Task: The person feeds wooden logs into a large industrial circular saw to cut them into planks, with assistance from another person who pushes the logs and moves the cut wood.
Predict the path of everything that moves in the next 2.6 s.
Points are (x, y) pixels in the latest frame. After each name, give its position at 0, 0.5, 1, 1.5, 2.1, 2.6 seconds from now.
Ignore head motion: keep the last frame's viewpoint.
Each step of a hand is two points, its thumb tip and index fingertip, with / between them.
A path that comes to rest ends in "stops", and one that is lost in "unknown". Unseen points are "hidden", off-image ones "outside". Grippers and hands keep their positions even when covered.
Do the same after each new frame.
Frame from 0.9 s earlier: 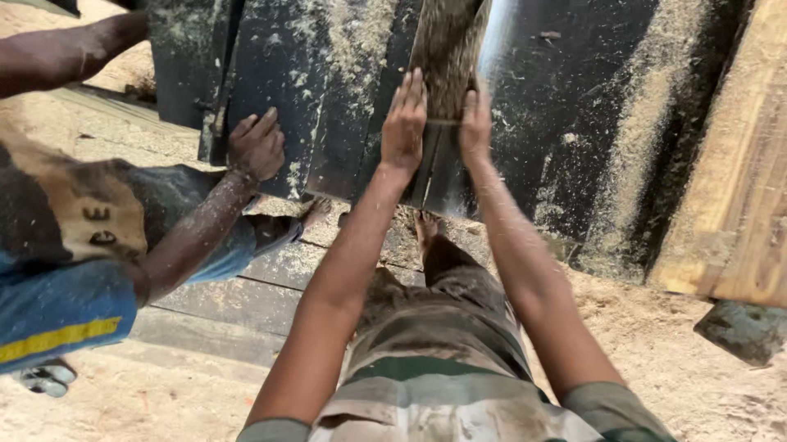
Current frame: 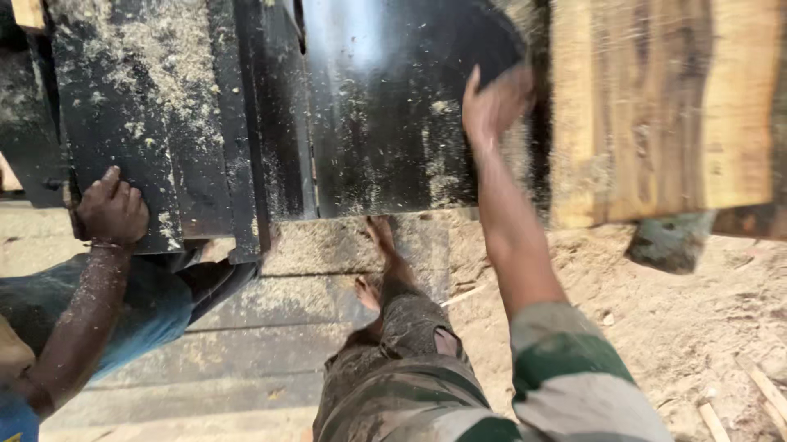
wide yellow-brown wood slab: (658, 108) (658, 108) (658, 108) (675, 68) (664, 57) (674, 50)
left hand: (251, 316)/(240, 309) (328, 320)/(319, 319) (455, 197)/(437, 176) (651, 199)/(649, 137) (576, 188)/(521, 162) (674, 176)/(661, 121)
right hand: (474, 70)/(519, 62) (512, 373)/(513, 376) (623, 247)/(620, 234) (731, 131)/(704, 129) (734, 117)/(689, 121) (732, 116)/(684, 124)

